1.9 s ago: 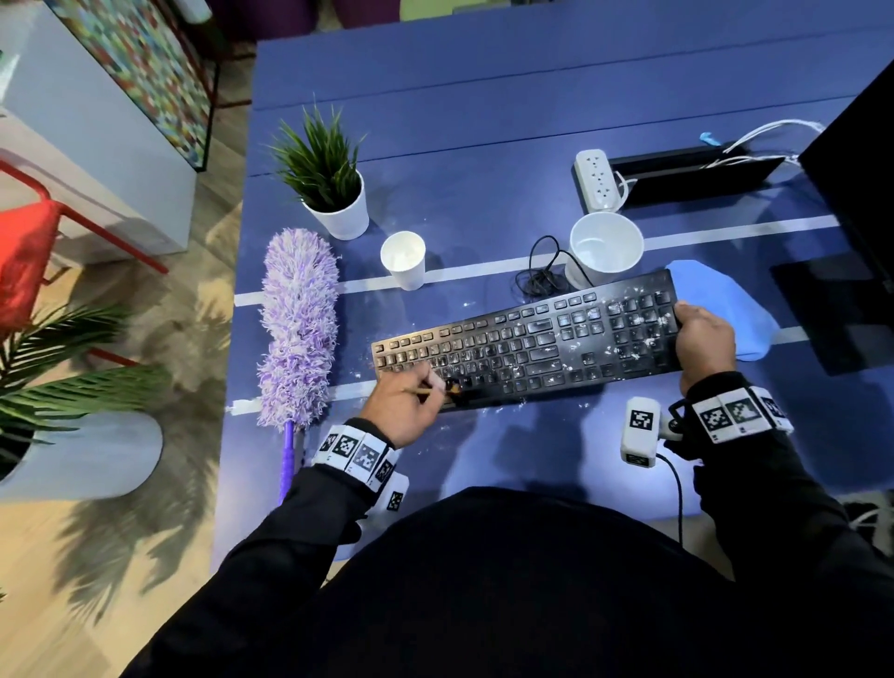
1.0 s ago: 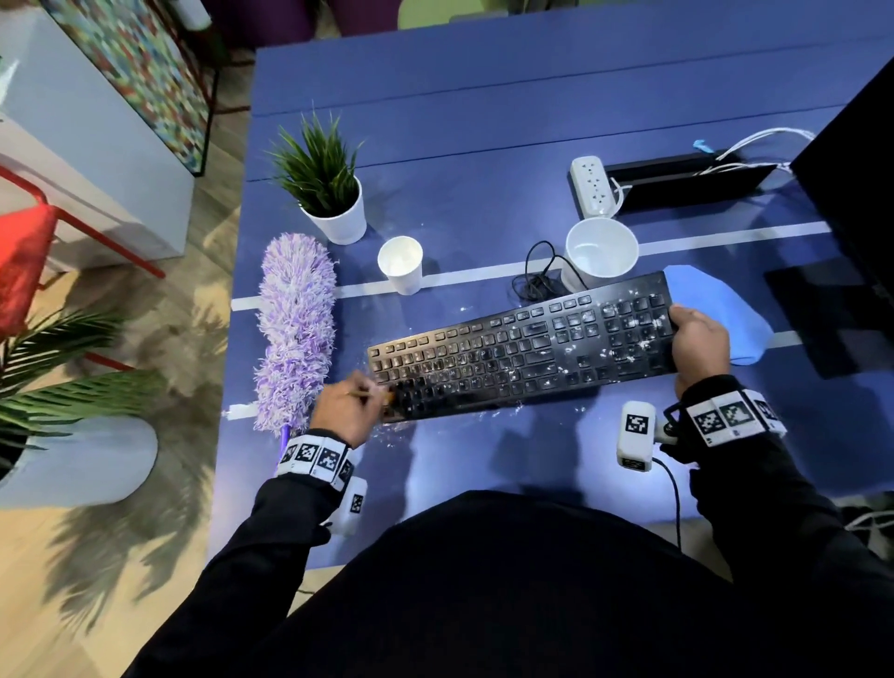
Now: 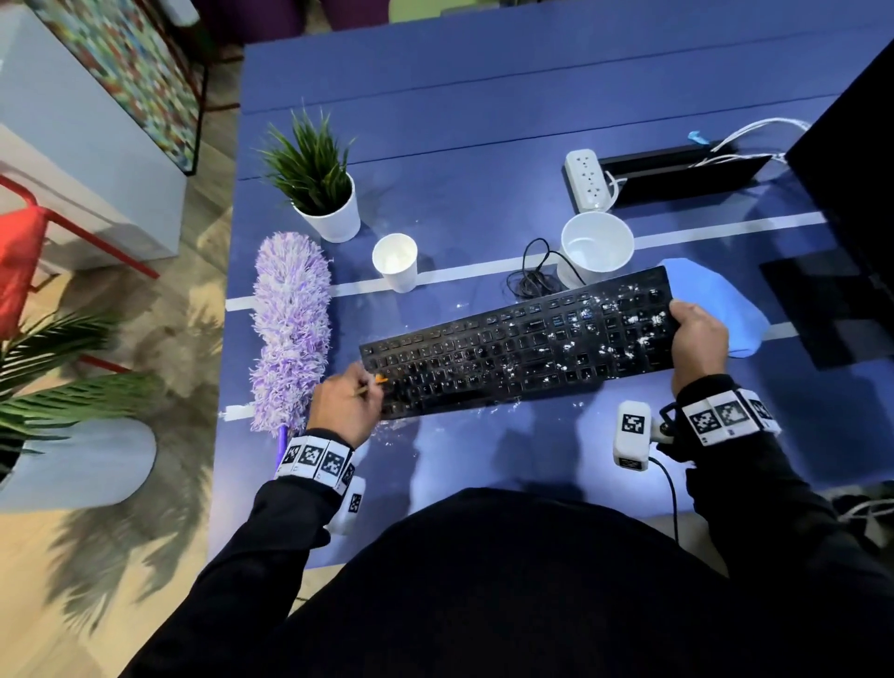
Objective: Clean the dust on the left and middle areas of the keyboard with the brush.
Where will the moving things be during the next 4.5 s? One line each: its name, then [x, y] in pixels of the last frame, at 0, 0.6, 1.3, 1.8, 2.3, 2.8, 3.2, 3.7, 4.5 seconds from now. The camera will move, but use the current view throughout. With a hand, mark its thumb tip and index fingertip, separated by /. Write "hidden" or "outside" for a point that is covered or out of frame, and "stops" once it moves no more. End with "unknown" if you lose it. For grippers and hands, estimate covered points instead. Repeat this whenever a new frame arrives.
small wooden-handled brush: [363, 384] [398, 391] [449, 389] [453, 375] [483, 383] [477, 386] [471, 391] [479, 402] [455, 390]
left hand: [373, 380]/[371, 388] [404, 385]/[400, 395] [462, 383]/[454, 393] [469, 370]/[464, 379] [500, 381]/[497, 383] [490, 382]/[485, 389] [483, 386]/[479, 395] [494, 397]/[491, 403] [469, 377]/[463, 385]

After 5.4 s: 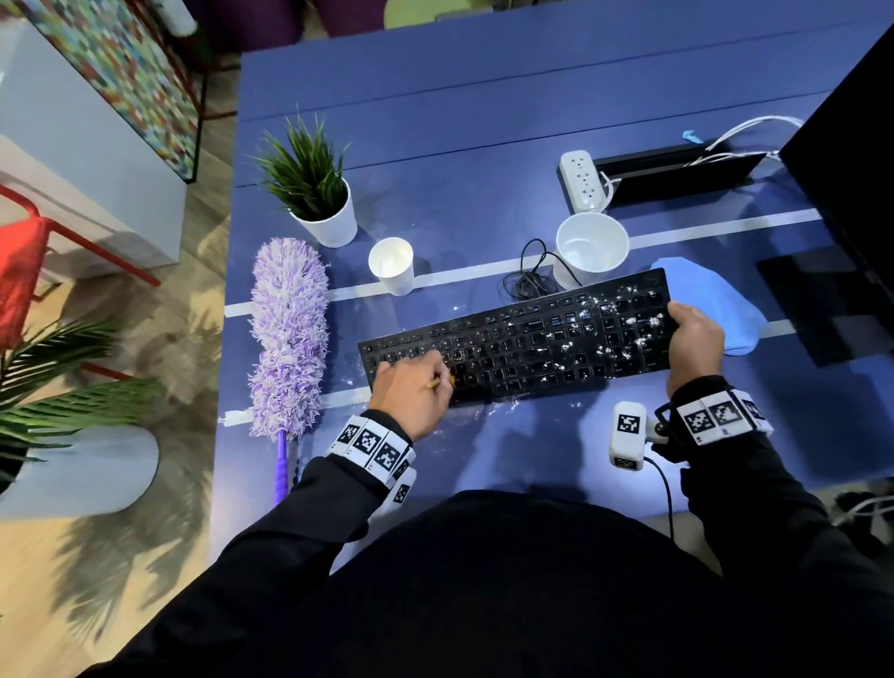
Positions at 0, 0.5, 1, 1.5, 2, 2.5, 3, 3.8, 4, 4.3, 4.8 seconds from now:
small wooden-handled brush: [439, 379] [447, 370] [442, 381] [446, 382] [409, 382] [379, 390] [465, 364] [523, 370] [529, 368] [527, 374] [430, 379]
left hand: [444, 372]/[443, 379] [459, 362]/[454, 369] [455, 373]/[448, 383] [459, 373]/[456, 381] [416, 368]/[411, 382] [384, 377]/[380, 386] [481, 352]/[477, 356] [535, 360]/[532, 361] [541, 359]/[538, 361] [536, 367]/[534, 366] [441, 368]/[439, 380]
right hand: [667, 308]/[655, 304] [665, 307]/[655, 303] [665, 304]/[655, 301] [668, 309]/[657, 305] [668, 312]/[660, 307] [671, 309]/[660, 306] [673, 310]/[664, 311] stops

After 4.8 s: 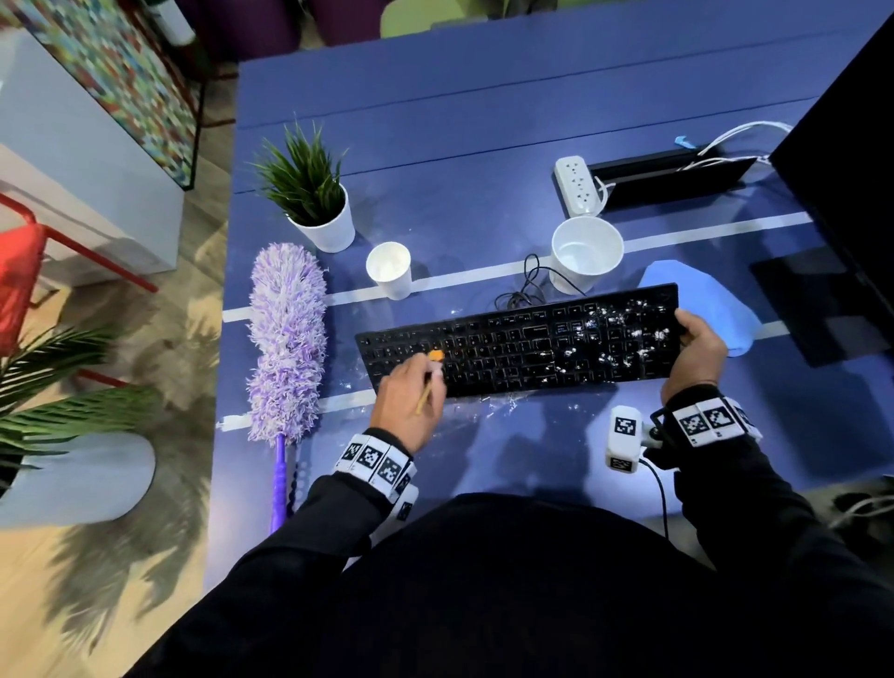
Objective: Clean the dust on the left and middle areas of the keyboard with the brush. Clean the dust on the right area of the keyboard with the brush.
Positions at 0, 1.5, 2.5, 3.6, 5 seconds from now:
small wooden-handled brush: [429, 382] [350, 382] [416, 401] [391, 402] [517, 406]
left hand: [439, 370]/[437, 383] [357, 369]/[355, 378] [429, 393]/[425, 404] [400, 390]/[394, 400] [528, 405]/[526, 407]

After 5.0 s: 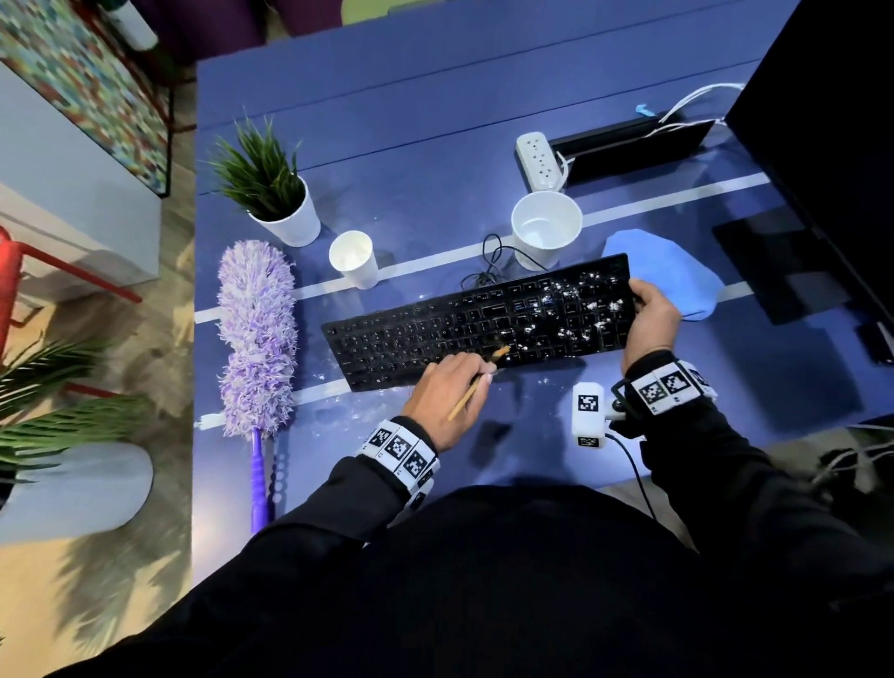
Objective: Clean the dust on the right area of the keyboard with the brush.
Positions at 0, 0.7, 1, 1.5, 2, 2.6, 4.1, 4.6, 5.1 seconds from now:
small wooden-handled brush: [476, 382] [502, 384] [504, 375] [498, 364] [481, 368] [500, 367] [506, 359] [497, 343] [494, 336]
left hand: [487, 380]/[487, 383] [514, 376]/[513, 380] [520, 364]/[518, 370] [510, 353]/[510, 358] [488, 353]/[489, 362] [511, 354]/[511, 362] [519, 340]/[512, 357] [508, 326]/[505, 340] [508, 314]/[501, 329]

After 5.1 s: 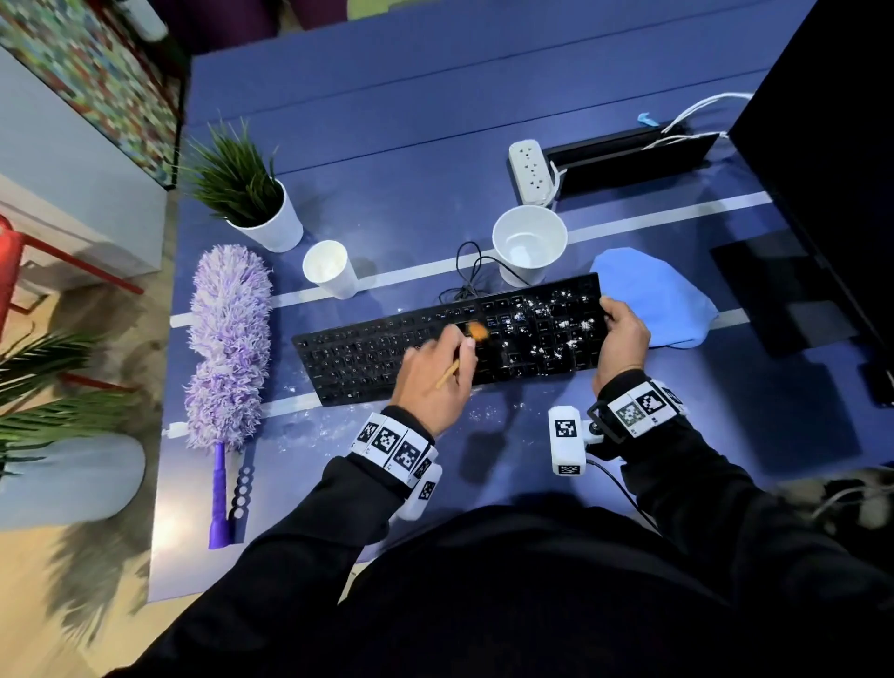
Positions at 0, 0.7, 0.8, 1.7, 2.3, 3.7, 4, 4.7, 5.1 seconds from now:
small wooden-handled brush: [455, 363] [423, 378] [396, 377] [309, 376] [478, 387] [481, 388] [486, 404] [508, 375] [515, 397]
left hand: [471, 341]/[464, 356] [434, 356]/[431, 371] [405, 354]/[402, 372] [303, 353]/[309, 369] [494, 371]/[488, 384] [499, 371]/[491, 382] [505, 388]/[495, 400] [526, 358]/[518, 370] [537, 379]/[528, 391]

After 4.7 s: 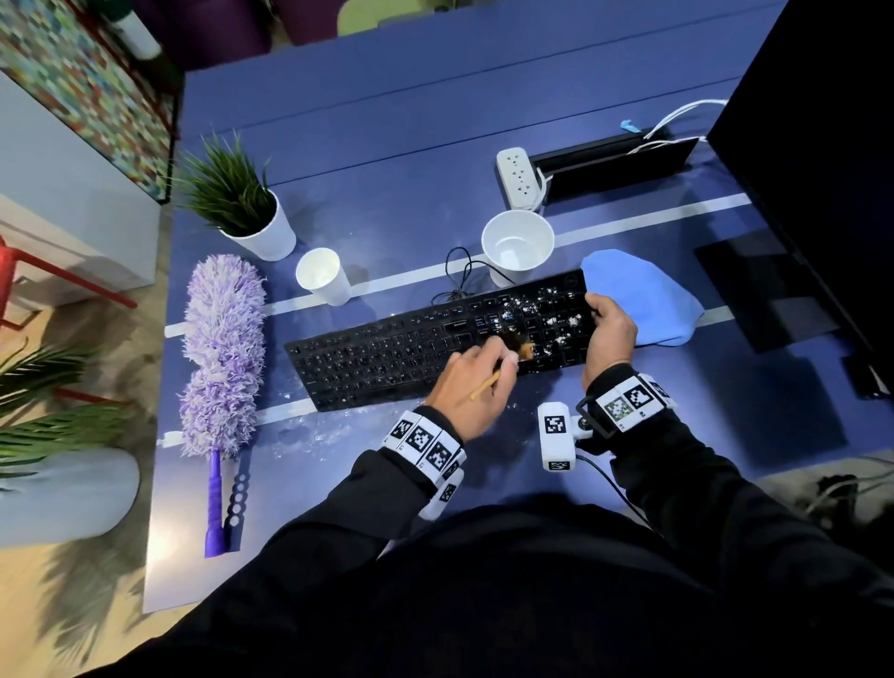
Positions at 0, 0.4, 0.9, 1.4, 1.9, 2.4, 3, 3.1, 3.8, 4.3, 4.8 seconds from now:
small wooden-handled brush: [499, 373] [506, 395] [486, 404] [489, 395] [506, 391] [463, 385] [498, 395] [511, 397] [482, 392] [483, 353] [489, 352]
left hand: [515, 356]/[508, 369] [527, 377]/[518, 389] [508, 384]/[499, 397] [501, 377]/[494, 392] [519, 374]/[510, 383] [474, 366]/[469, 380] [511, 377]/[504, 386] [526, 381]/[520, 389] [503, 375]/[493, 386] [497, 332]/[488, 343] [503, 330]/[497, 342]

